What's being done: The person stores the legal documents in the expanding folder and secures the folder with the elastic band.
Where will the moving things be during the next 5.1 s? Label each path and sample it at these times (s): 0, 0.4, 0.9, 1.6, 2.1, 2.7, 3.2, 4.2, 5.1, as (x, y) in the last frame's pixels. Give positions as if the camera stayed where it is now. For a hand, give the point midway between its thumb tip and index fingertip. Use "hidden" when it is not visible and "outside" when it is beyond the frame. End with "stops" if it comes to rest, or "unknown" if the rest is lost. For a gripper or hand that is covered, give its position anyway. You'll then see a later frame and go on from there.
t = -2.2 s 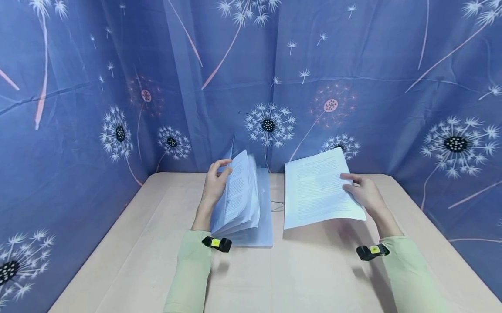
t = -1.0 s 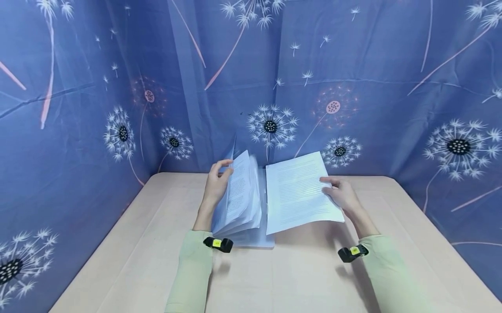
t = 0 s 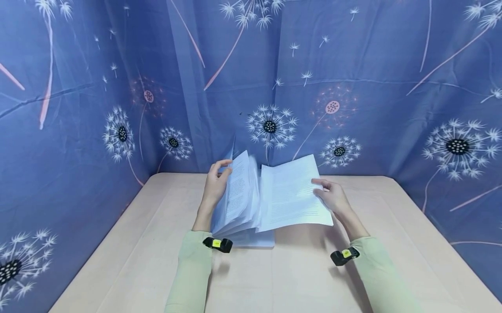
white printed document: (289, 193) (285, 189) (277, 192) (268, 196) (266, 198) (267, 199) (266, 200) (263, 204) (260, 209)
right hand: (315, 184) (311, 179) (303, 181) (289, 185) (282, 186) (279, 186) (278, 185) (269, 197) (266, 200)

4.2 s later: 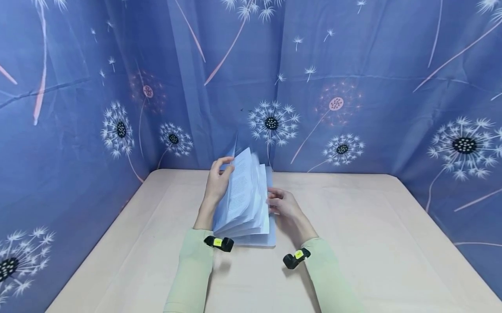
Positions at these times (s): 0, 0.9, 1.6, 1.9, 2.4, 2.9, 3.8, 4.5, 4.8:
left hand: (236, 162) (236, 162) (240, 164) (242, 165) (247, 168) (254, 172) (260, 180) (266, 189) (268, 192)
right hand: (270, 195) (267, 198) (279, 191) (286, 190) (291, 196) (291, 201) (290, 204) (285, 204) (283, 202)

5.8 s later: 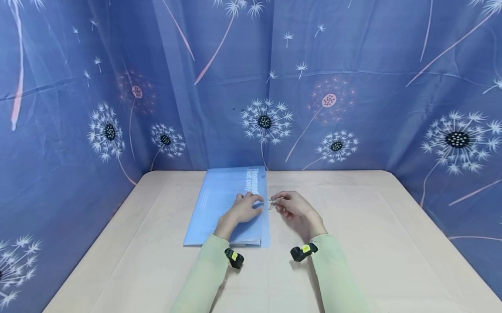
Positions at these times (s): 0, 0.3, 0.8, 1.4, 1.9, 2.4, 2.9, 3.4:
left hand: (266, 205) (263, 208) (255, 205) (253, 206) (252, 205) stops
right hand: (278, 200) (276, 201) (273, 199) (263, 202) (258, 201) (255, 202) (251, 202) (248, 203)

